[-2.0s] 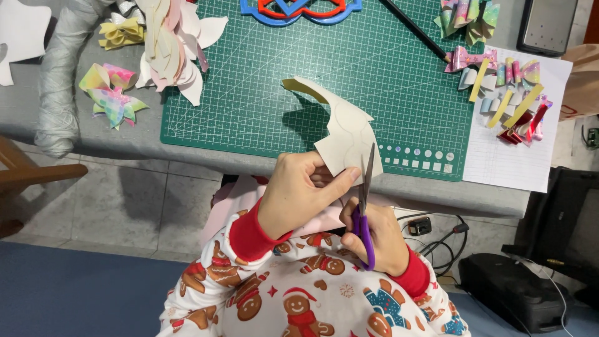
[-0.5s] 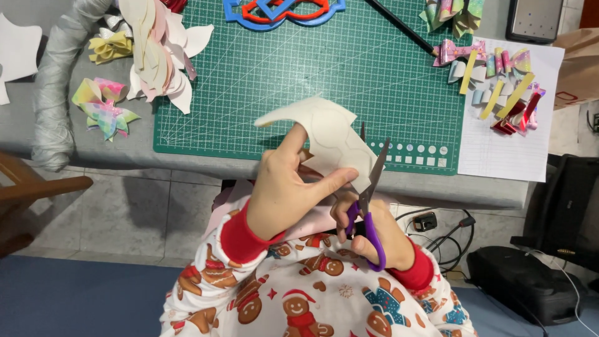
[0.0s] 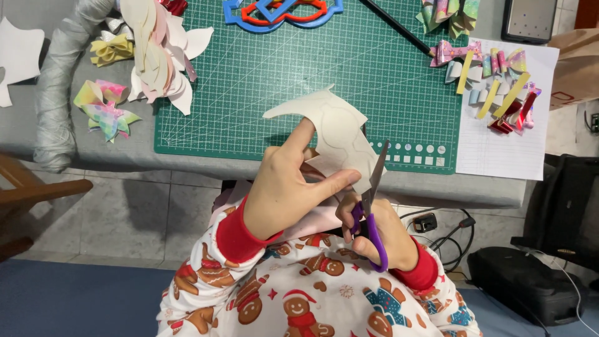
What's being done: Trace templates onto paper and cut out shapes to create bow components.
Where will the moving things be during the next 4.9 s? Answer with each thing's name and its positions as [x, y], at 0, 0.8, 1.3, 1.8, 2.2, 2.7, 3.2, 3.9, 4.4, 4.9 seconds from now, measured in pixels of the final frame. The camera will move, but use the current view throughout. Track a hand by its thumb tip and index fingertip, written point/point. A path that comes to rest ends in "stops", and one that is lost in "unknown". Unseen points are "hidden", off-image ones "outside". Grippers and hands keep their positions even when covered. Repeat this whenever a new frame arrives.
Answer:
purple-handled scissors: [366, 203] [364, 198] [364, 196] [363, 196] [365, 196] [369, 199] [369, 201] [374, 201] [376, 202] [380, 201]
cream sheet with traced bow shape: [339, 138] [329, 137] [328, 135] [325, 135] [327, 136] [329, 136] [333, 136] [340, 132] [346, 128] [354, 129]
left hand: [353, 180]/[337, 130] [352, 174]/[325, 131] [351, 172]/[325, 130] [347, 172]/[323, 129] [350, 174]/[328, 134] [348, 176]/[324, 140] [349, 175]/[321, 130] [349, 179]/[328, 120] [353, 175]/[333, 111] [354, 173]/[336, 105]
right hand: [354, 243]/[352, 231] [352, 237]/[339, 222] [350, 232]/[343, 224] [345, 230]/[346, 228] [354, 233]/[344, 222] [354, 235]/[355, 232] [355, 240]/[355, 233] [363, 241]/[366, 235] [363, 248]/[369, 237] [371, 244]/[372, 234]

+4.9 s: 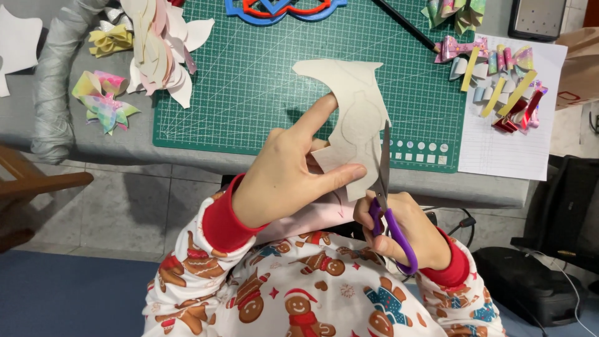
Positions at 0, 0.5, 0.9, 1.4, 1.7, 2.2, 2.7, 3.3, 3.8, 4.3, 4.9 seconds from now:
purple-handled scissors: [383, 199] [385, 204] [384, 200] [387, 199] [390, 203] [389, 197] [396, 199] [397, 199] [384, 194] stops
cream sheet with traced bow shape: [358, 126] [361, 130] [369, 132] [371, 135] [375, 138] [379, 141] [380, 144] [381, 143] [373, 138] stops
left hand: [357, 171]/[339, 101] [353, 176]/[343, 106] [356, 176]/[356, 95] [354, 177]/[359, 97] [353, 179]/[361, 101] [357, 184]/[370, 107] [359, 188]/[375, 110] [357, 188]/[373, 111] [358, 172]/[353, 108] [361, 178]/[354, 111] [359, 178]/[353, 108]
right hand: [373, 243]/[374, 233] [374, 251]/[381, 240] [379, 249]/[381, 234] [381, 249]/[384, 235] [383, 252]/[385, 236] [391, 249]/[388, 230] [397, 253]/[406, 231] [395, 252]/[412, 232] [378, 246]/[380, 233] [361, 238]/[344, 192] [358, 233]/[360, 229]

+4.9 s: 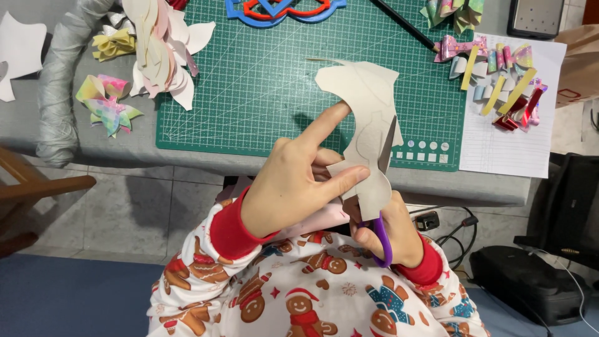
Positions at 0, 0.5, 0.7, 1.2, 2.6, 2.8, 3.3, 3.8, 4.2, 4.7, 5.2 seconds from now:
purple-handled scissors: [379, 192] [378, 192] [376, 192] [383, 188] [380, 178] [379, 178] [382, 176] [385, 181] [385, 184] stops
left hand: [358, 177]/[350, 107] [361, 177]/[351, 117] [361, 153]/[354, 115] [367, 165]/[355, 126] [364, 164]/[344, 166] [364, 166]/[337, 153] [359, 163]/[344, 166] [359, 165]/[337, 165] [361, 174]/[342, 145] [358, 177]/[350, 127] [365, 169]/[356, 111]
right hand: [357, 232]/[360, 228] [354, 233]/[355, 225] [348, 230]/[350, 220] [350, 225]/[350, 210] [346, 219]/[345, 213] [347, 218]/[347, 210] [353, 218]/[346, 187] [360, 226]/[351, 207] [359, 230]/[355, 227] [365, 234]/[360, 229] [362, 235]/[358, 230]

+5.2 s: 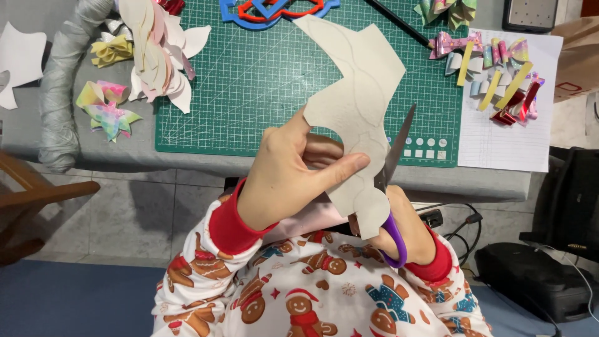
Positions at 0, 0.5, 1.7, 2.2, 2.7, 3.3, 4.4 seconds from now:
cream sheet with traced bow shape: [362, 131] [363, 128] [363, 129] [370, 130] [375, 133] [380, 138] [367, 135]
left hand: [360, 168]/[350, 110] [357, 169]/[351, 116] [355, 172]/[358, 93] [359, 167]/[371, 78] [359, 172]/[375, 83] [359, 175]/[389, 92] [362, 168]/[355, 83]
right hand: [362, 234]/[357, 229] [368, 232]/[375, 229] [381, 234]/[388, 228] [379, 226]/[384, 216] [392, 232]/[394, 224] [396, 232]/[395, 218] [361, 225]/[347, 212]

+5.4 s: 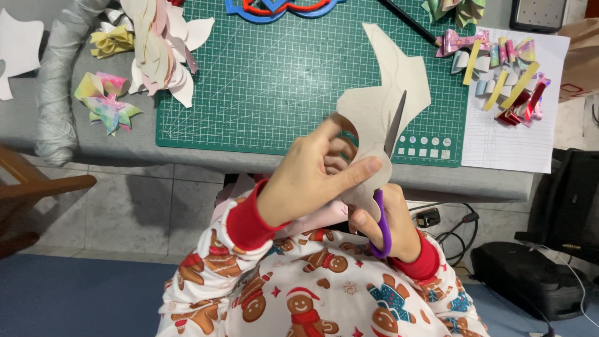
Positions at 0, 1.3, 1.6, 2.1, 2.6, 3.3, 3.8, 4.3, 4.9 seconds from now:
purple-handled scissors: [382, 173] [387, 182] [381, 178] [374, 163] [412, 123] [405, 144] [367, 184] stops
cream sheet with traced bow shape: [374, 133] [333, 162] [315, 168] [304, 168] [333, 145] [343, 104] [354, 99] [365, 98] [366, 100]
cream sheet offcut: hidden [381, 131] [370, 132] [335, 131] stops
left hand: [373, 169]/[366, 135] [352, 153]/[346, 153] [341, 150]/[341, 152] [329, 156]/[325, 151] [288, 123]/[340, 96] [344, 125]/[343, 120] [346, 137]/[347, 137] [352, 144]/[353, 145] [359, 151]/[353, 149]
right hand: [357, 214]/[351, 206] [382, 224]/[399, 218] [373, 215]/[395, 214] [365, 197]/[380, 198] [372, 147]/[371, 147] [372, 165]/[368, 170] [342, 228]/[353, 204] [344, 228]/[353, 205] [343, 225]/[359, 215]

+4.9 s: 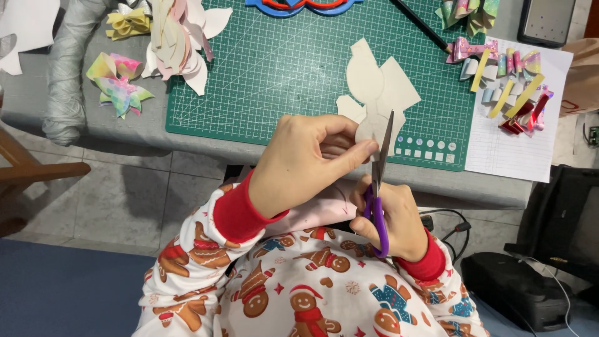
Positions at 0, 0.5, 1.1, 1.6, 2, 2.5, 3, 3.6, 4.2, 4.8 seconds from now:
cream sheet with traced bow shape: [378, 98] [373, 108] [361, 117] [360, 115] [362, 105] [364, 115] [368, 113] [374, 114] [374, 112] [381, 116]
left hand: [369, 148]/[363, 147] [374, 158]/[369, 164] [373, 160]/[353, 175] [372, 159]/[352, 175] [370, 148]/[354, 131] [370, 154]/[357, 117] [370, 157]/[362, 105] [371, 162]/[370, 89] [366, 164]/[372, 95] [370, 159]/[365, 81]
right hand: [348, 223]/[362, 214] [352, 224]/[353, 208] [359, 223]/[347, 207] [356, 224]/[351, 212] [352, 219]/[351, 213] [362, 223]/[355, 210] [364, 226]/[366, 220] [373, 232]/[366, 217] [373, 234]/[372, 225] [377, 235]/[368, 217]

